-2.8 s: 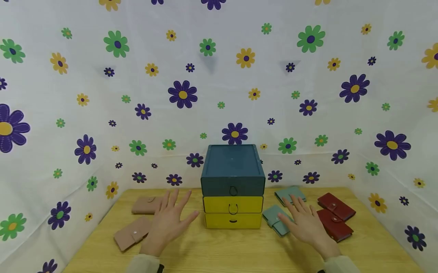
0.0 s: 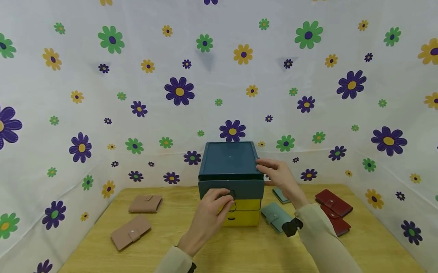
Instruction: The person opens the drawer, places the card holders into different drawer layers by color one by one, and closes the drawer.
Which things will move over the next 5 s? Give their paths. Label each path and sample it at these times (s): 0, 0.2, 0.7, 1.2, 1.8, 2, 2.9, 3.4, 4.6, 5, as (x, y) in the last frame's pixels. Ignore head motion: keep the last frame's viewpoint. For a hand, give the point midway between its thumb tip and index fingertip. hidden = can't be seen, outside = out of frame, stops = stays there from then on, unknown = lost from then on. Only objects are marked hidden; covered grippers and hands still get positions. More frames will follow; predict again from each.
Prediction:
dark blue drawer: (232, 187) (232, 190) (232, 195) (232, 199) (232, 207) stops
left hand: (227, 198) (227, 201) (226, 208) (226, 214) (226, 224) (225, 226) (220, 219) (200, 211) (160, 203) (148, 209)

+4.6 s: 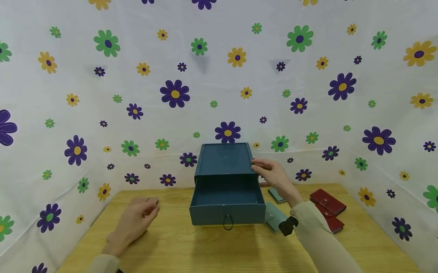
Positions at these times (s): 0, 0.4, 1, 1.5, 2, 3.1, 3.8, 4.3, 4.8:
pink card holder: (127, 234) (127, 234) (127, 234) (128, 234) (128, 233) (137, 211) (156, 189) (169, 184) (178, 185)
left hand: (156, 205) (144, 211) (133, 227) (128, 232) (123, 233) (131, 213) (147, 192) (158, 189) (166, 189)

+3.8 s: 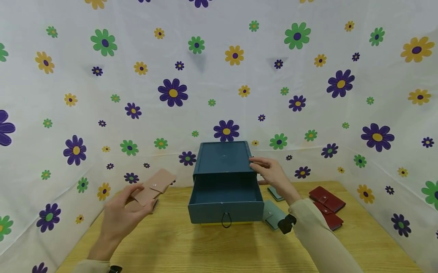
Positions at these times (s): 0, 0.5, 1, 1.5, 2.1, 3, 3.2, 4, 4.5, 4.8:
pink card holder: (154, 187) (167, 183) (176, 183) (186, 184) (196, 189) (203, 189) (205, 188) (208, 186) (211, 191) (211, 192)
left hand: (146, 191) (156, 188) (165, 187) (174, 189) (184, 192) (194, 189) (198, 187) (207, 183) (208, 181) (203, 181)

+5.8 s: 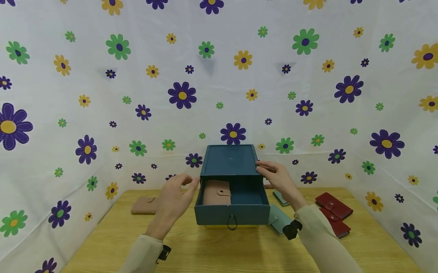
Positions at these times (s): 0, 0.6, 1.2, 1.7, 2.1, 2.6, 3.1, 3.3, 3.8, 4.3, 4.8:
pink card holder: (146, 206) (146, 206) (146, 206) (146, 206) (146, 206) (148, 205) (149, 209) (151, 211) (155, 213) stops
left hand: (192, 178) (180, 188) (167, 198) (158, 205) (146, 208) (143, 206) (146, 211) (147, 212) (150, 215) (150, 216) (150, 211)

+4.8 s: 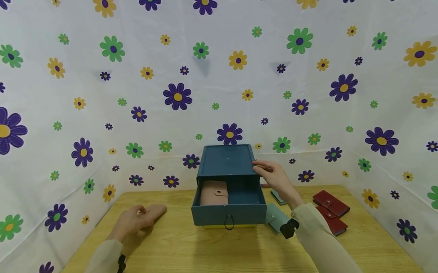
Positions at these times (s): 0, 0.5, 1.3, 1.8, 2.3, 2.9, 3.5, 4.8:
pink card holder: (150, 215) (151, 215) (164, 195) (170, 187) (171, 183) (177, 180) (193, 179) (237, 194)
left hand: (148, 212) (151, 207) (160, 190) (165, 182) (165, 180) (169, 179) (182, 179) (231, 193)

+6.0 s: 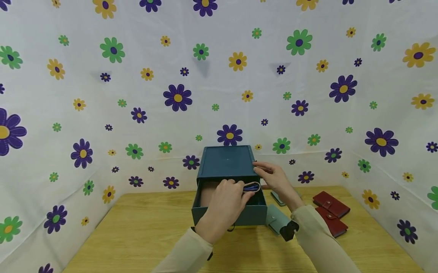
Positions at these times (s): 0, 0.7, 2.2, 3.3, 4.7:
dark blue drawer: (229, 211) (229, 211) (229, 211) (231, 210) (229, 189)
left hand: (240, 187) (235, 185) (230, 211) (229, 219) (226, 195)

